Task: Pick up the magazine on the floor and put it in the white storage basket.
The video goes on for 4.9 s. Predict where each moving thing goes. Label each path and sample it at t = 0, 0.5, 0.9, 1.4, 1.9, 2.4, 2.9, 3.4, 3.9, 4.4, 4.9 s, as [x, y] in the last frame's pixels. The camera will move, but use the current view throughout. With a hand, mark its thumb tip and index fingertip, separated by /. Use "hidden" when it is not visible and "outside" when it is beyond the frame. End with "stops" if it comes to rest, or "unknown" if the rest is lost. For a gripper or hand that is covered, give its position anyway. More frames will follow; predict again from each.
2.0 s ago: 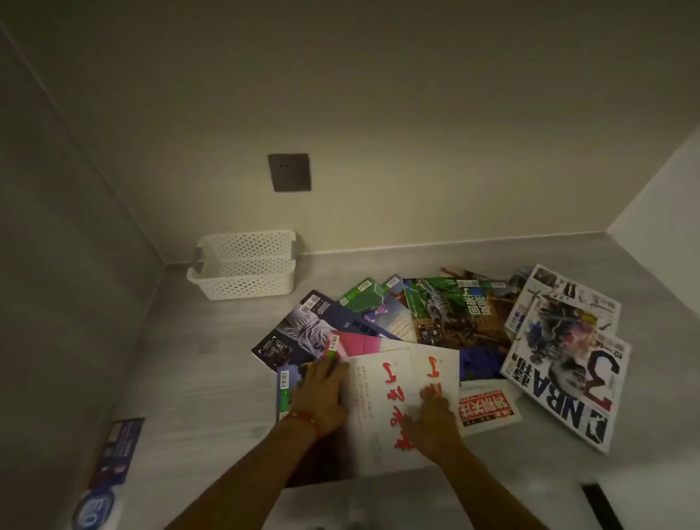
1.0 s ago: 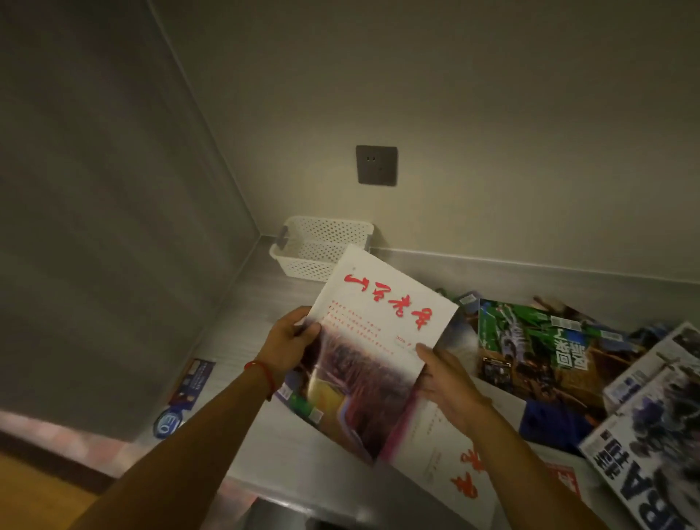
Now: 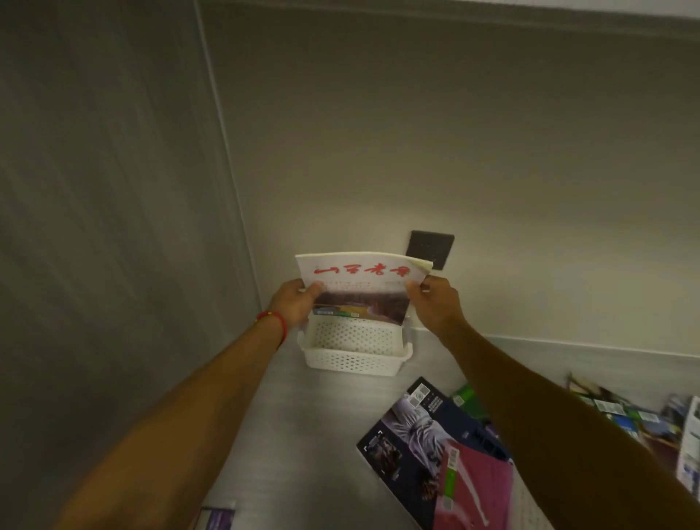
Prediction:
white magazine with red title and brown landscape: [361, 290] [362, 296] [362, 281] [353, 278] [353, 278] [353, 278] [353, 278] [353, 278] [353, 278] hidden hidden
white and pink magazine: [492, 492] [492, 492] [492, 492] [492, 492] outside outside [419, 336] [365, 280] [360, 286] [369, 281] [388, 289]
dark blue NBA magazine: [421, 443] [421, 443] [421, 443] [421, 443] [421, 443] [421, 443] [421, 443] [421, 443] [421, 443] [421, 443] [444, 487]
left hand: [322, 281]/[322, 290] [324, 283]/[321, 300] [331, 288]/[329, 284] [382, 345]/[388, 329] [505, 510]/[508, 460] [487, 468]/[496, 453] [357, 336]/[364, 325] [320, 280]/[319, 281] [323, 285]/[318, 276] [335, 315]/[335, 302] [408, 513]/[410, 464]
right hand: [409, 277]/[409, 280] [404, 281]/[402, 289] [404, 284]/[410, 275] [485, 393]/[474, 389] outside/[594, 509] [561, 455]/[567, 431] [460, 334]/[455, 327] [408, 268]/[411, 269] [403, 289]/[409, 279] [442, 349]/[432, 343] [497, 489]/[518, 460]

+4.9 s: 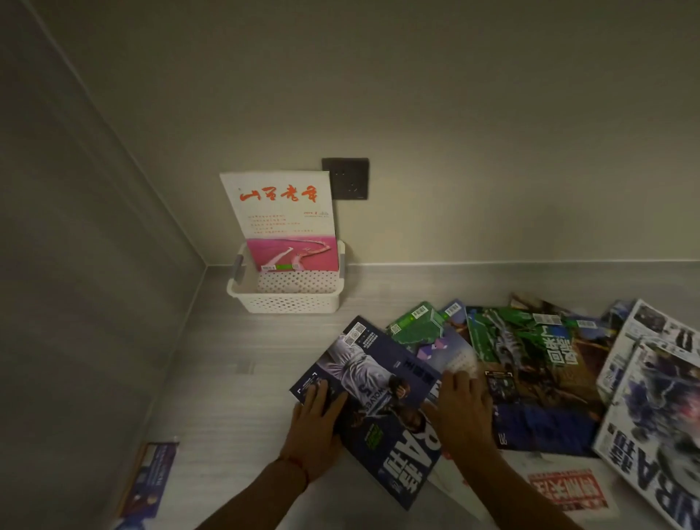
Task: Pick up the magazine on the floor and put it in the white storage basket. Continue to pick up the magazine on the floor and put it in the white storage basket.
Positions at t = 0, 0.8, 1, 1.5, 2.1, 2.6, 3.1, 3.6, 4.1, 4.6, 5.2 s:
dark blue NBA magazine: [377, 407] [383, 380] [344, 349] [276, 275] [274, 221] [284, 236] [285, 223] stops
white NBA magazine with a large 3: [660, 426] [660, 426] [660, 426] [660, 426] [660, 426] [660, 426] [660, 426] [660, 426] [664, 442] outside [514, 355]
left hand: [338, 432]/[343, 390] [360, 332]/[362, 317] [316, 314]/[317, 293] [216, 249]/[224, 234] [220, 216]/[224, 212] [236, 224]/[230, 223] [258, 251]/[256, 225] [441, 400]/[460, 369] [527, 445]/[544, 408] [616, 383]/[632, 339] [483, 336]/[489, 319]
right hand: [421, 404]/[445, 377] [438, 303]/[450, 278] [421, 304]/[409, 303] [336, 255]/[335, 258] [316, 204]/[323, 210] [326, 215]/[324, 230] [362, 293]/[358, 283] [572, 398]/[563, 395] [676, 456]/outside outside [663, 290]/[675, 268]

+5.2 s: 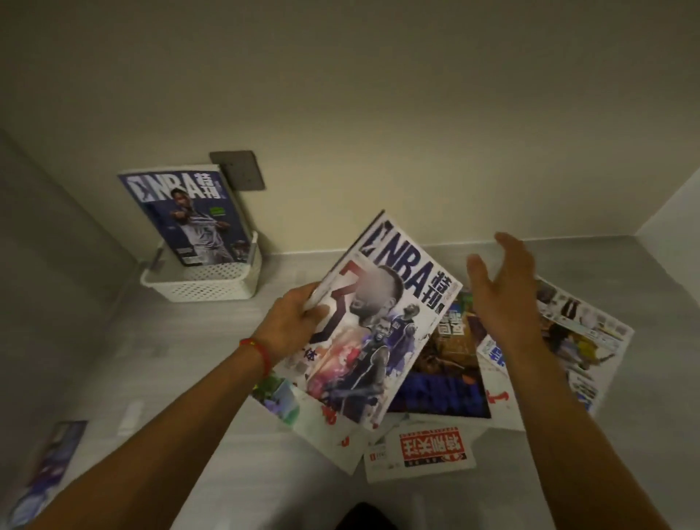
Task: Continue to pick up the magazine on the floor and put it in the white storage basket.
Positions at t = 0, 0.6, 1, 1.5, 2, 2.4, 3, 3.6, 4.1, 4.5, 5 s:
white NBA magazine with a large 3: [370, 322] [197, 252] [176, 215] [196, 216] [192, 216] stops
NBA magazine with green and brown court photo: [448, 366] [448, 366] [448, 366] [448, 366] [448, 366] [448, 366] [415, 353] [381, 329] [263, 301] [173, 232] [177, 217]
left hand: [328, 305]/[338, 290] [138, 261]/[141, 251] [110, 216]/[116, 208] [136, 210]/[140, 208] [150, 234]/[147, 216] [177, 264]/[182, 246] [367, 380]/[372, 351] [364, 303]/[377, 262] [216, 282]/[225, 263] [106, 228]/[108, 211] [117, 215]/[124, 215]
right hand: [470, 254]/[492, 235] [224, 226]/[230, 236] [205, 195]/[214, 195] [231, 199]/[236, 205] [215, 221]/[218, 206] [298, 295]/[291, 289] [442, 381]/[478, 379] [386, 298]/[374, 280] [311, 271]/[328, 259] [200, 218]/[207, 211] [194, 186]/[206, 192]

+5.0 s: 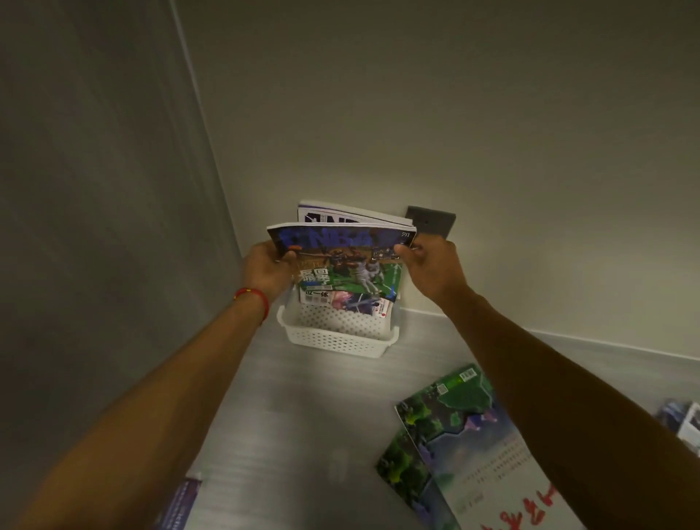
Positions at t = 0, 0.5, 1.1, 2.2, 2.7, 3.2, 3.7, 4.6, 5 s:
white magazine with red title and brown landscape: [692, 510] [692, 510] [692, 510] [616, 494] [586, 493] [411, 358] [350, 258] [348, 265] [339, 264]
left hand: [292, 249]/[294, 248] [307, 255]/[303, 253] [347, 361]/[355, 335] [502, 487]/[516, 456] [545, 434]/[528, 411] [378, 330]/[379, 312] [292, 249]/[297, 242] [309, 280]/[290, 252] [409, 392]/[414, 364]
right hand: [400, 243]/[402, 249] [402, 266]/[401, 278] [490, 418]/[481, 410] outside [628, 422]/[627, 397] [466, 366]/[463, 347] [407, 255]/[409, 261] [416, 332]/[412, 315] [576, 468]/[569, 452]

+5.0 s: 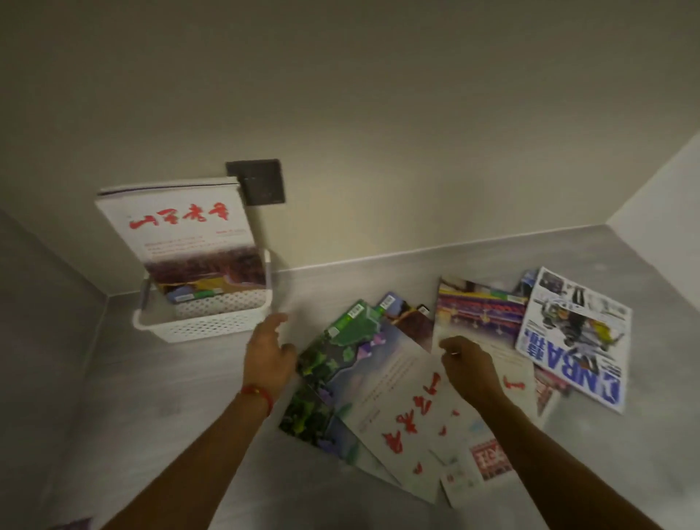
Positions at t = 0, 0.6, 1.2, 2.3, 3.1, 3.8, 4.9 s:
white magazine with red title and purple bridge: [483, 339] [475, 343] [485, 309] [200, 250] [198, 256] [194, 245] [194, 245]
white magazine with red title and green landscape: [377, 388] [377, 388] [377, 388] [377, 388] [377, 388] [377, 388] [418, 383]
left hand: [288, 347]/[288, 319] [412, 413]/[420, 373] [473, 315]/[465, 267] [117, 255]/[112, 246] [146, 263]/[145, 256] [258, 358]/[265, 328] [401, 337]/[402, 337]
right hand: [447, 356]/[442, 345] [524, 382]/[524, 373] [552, 281]/[541, 275] [257, 240]/[265, 239] [242, 237]/[248, 245] [395, 352]/[390, 344] [464, 315]/[458, 314]

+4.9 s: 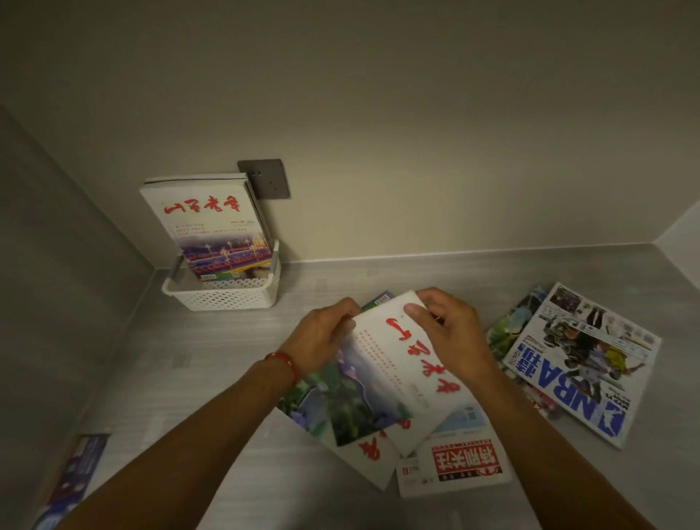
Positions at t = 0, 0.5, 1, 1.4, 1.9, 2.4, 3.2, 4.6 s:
white magazine with red title and green landscape: [383, 372] [297, 316] [198, 234] [181, 225] [202, 237] stops
white magazine with red title and brown landscape: [416, 432] [416, 432] [416, 432] [416, 432] [416, 432] [416, 432] [396, 372] [216, 220]
left hand: [356, 319]/[358, 320] [249, 284]/[257, 271] [136, 230]/[139, 218] [127, 226]/[133, 217] [169, 238]/[172, 235] [183, 277]/[187, 261] [327, 381]/[330, 361] [131, 221]/[136, 220]
right hand: [410, 303]/[408, 304] [367, 296]/[365, 293] [259, 229]/[265, 238] [231, 208]/[239, 210] [250, 240]/[252, 234] [321, 310]/[318, 301] [440, 370]/[449, 353] [235, 203]/[247, 207]

